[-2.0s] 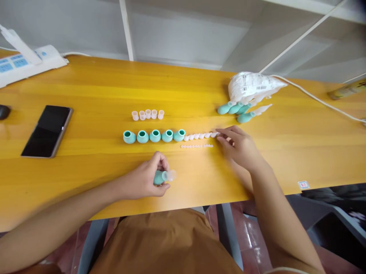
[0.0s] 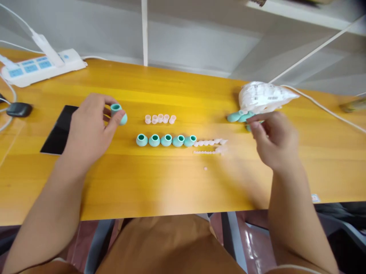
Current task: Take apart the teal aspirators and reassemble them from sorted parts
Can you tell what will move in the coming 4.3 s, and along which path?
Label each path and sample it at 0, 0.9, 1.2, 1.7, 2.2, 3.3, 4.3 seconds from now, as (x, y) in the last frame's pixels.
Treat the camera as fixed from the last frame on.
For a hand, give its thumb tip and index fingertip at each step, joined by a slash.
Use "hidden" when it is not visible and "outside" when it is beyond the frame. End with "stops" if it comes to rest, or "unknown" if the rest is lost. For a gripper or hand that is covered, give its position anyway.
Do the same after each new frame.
teal aspirator bulb: (119, 114) (125, 132) (125, 133) (126, 133) (125, 132) (130, 139) (130, 139)
clear plastic connector tube: hidden (218, 143) (219, 145) (226, 142) (213, 144) (183, 118) (183, 117)
left hand: (121, 111)/(117, 106) (129, 131)/(124, 129) (129, 130)/(124, 130) (128, 133)/(124, 130) (129, 131)/(124, 130) (133, 140)/(131, 137) (132, 143)/(132, 139)

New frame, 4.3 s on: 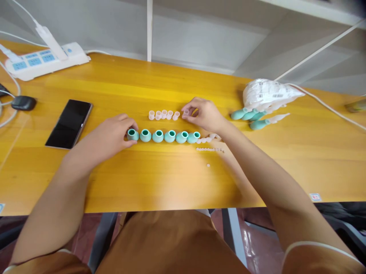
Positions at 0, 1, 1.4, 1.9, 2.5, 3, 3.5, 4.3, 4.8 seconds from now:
tiny translucent valve: (208, 165) (208, 165) (209, 164) (229, 149) (225, 148) hidden hidden hidden hidden
left hand: (135, 139)/(135, 135) (134, 121)/(134, 118) (169, 170)/(167, 177) (169, 168)/(168, 173) (170, 167)/(169, 172) (172, 166)/(170, 171) stops
right hand: (183, 117)/(181, 113) (222, 162)/(219, 158) (215, 167)/(209, 166) (233, 152)/(229, 150) (230, 150)/(225, 148) (226, 150)/(221, 147) (220, 133)/(214, 132) (216, 136)/(212, 137) (215, 139)/(211, 139)

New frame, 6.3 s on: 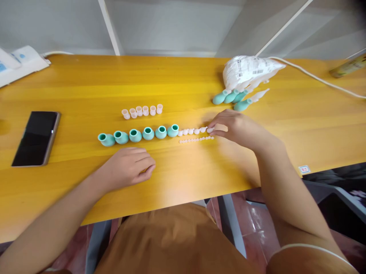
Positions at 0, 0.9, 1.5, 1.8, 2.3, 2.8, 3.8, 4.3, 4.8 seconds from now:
teal aspirator bulb: (218, 99) (219, 99) (156, 175) (151, 177) (141, 173) (139, 171) (141, 171) (144, 172) (146, 171)
clear plastic connector tube: hidden (228, 91) (167, 167) (163, 173) (151, 172) (149, 170) (151, 169) (153, 170) (156, 169)
white nozzle tip: hidden (236, 86) (176, 164) (175, 166) (167, 165) (158, 167) (160, 166) stops
tiny translucent valve: hidden hidden hidden hidden hidden hidden hidden (166, 167) (223, 138)
left hand: (152, 164)/(151, 170) (151, 165)/(149, 171) (167, 184)/(164, 168) (161, 180)/(164, 180) (161, 172)/(157, 168) (158, 168)/(158, 165) (157, 166)/(159, 163) (158, 169)/(159, 166) (157, 168)/(158, 166)
right hand: (210, 131)/(209, 130) (225, 90)/(223, 87) (170, 174)/(169, 164) (171, 174)/(170, 166) (169, 170)/(166, 160) (162, 171)/(162, 161) (168, 172)/(165, 168) (166, 169)/(164, 169) (223, 138)/(223, 140)

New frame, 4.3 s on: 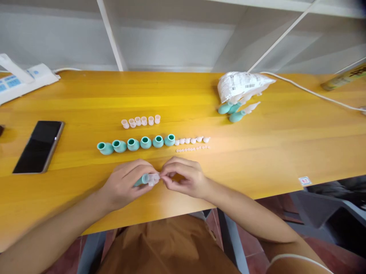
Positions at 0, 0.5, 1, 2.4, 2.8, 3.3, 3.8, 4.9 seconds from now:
teal aspirator bulb: (140, 181) (143, 180) (142, 179) (151, 185) (148, 178) (153, 189) (144, 181) (135, 183)
clear plastic connector tube: (149, 180) (152, 178) (151, 177) (158, 185) (157, 175) (167, 186) (161, 186) (150, 179)
white nozzle tip: (156, 179) (157, 176) (157, 175) (218, 138) (212, 140) (209, 143) stops
tiny translucent valve: (161, 177) (219, 149) (211, 147) (211, 148) (211, 148) hidden hidden hidden
left hand: (154, 178)/(155, 176) (154, 177)/(154, 176) (153, 176)/(154, 174) (151, 184)/(157, 182) (150, 179)/(156, 175) (158, 190)/(160, 186) (154, 186)/(152, 181) (153, 180)/(153, 177)
right hand: (162, 179)/(160, 178) (220, 148)/(220, 150) (214, 146)/(214, 147) (217, 140)/(216, 137) (214, 141)/(212, 136) (160, 198)/(161, 185) (166, 185)/(168, 182) (165, 181)/(152, 175)

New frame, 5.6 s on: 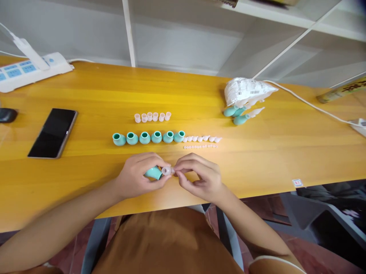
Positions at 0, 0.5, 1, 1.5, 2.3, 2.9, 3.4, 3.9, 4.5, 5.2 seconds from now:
tiny translucent valve: hidden hidden hidden hidden hidden hidden (180, 172) (214, 158) (220, 146) (225, 146)
right hand: (177, 174)/(174, 171) (176, 171)/(176, 174) (177, 175)/(177, 177) (178, 170)/(178, 174) (177, 173)/(175, 168) (180, 174)/(176, 169) (178, 173)/(178, 172) (210, 160)/(211, 160) (222, 147)/(222, 148) (191, 180)/(188, 163)

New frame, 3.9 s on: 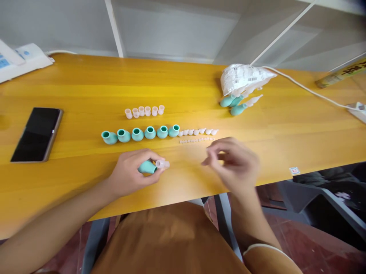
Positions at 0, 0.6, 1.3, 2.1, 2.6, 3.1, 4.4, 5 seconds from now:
teal aspirator bulb: (148, 167) (150, 170) (148, 167) (32, 96) (90, 142) (91, 138) stops
clear plastic connector tube: (162, 164) (164, 167) (164, 164) (173, 108) (168, 109) stops
tiny translucent valve: (208, 153) (216, 138) (220, 139) hidden hidden hidden hidden hidden
teal aspirator with white nozzle: (242, 107) (242, 107) (242, 107) (242, 107) (242, 107) (242, 107) (162, 161) (162, 169)
left hand: (162, 166)/(162, 164) (163, 168)/(164, 167) (161, 167)/(164, 162) (61, 100)/(46, 83) (99, 144)/(95, 138) (97, 142)/(94, 135) (169, 155)/(171, 163) (169, 156)/(172, 171)
right hand: (206, 154)/(207, 155) (219, 139)/(218, 141) (186, 176)/(182, 159) (172, 108)/(174, 107) (168, 115)/(166, 113) (272, 78)/(264, 75) (174, 163)/(172, 149) (180, 163)/(172, 149)

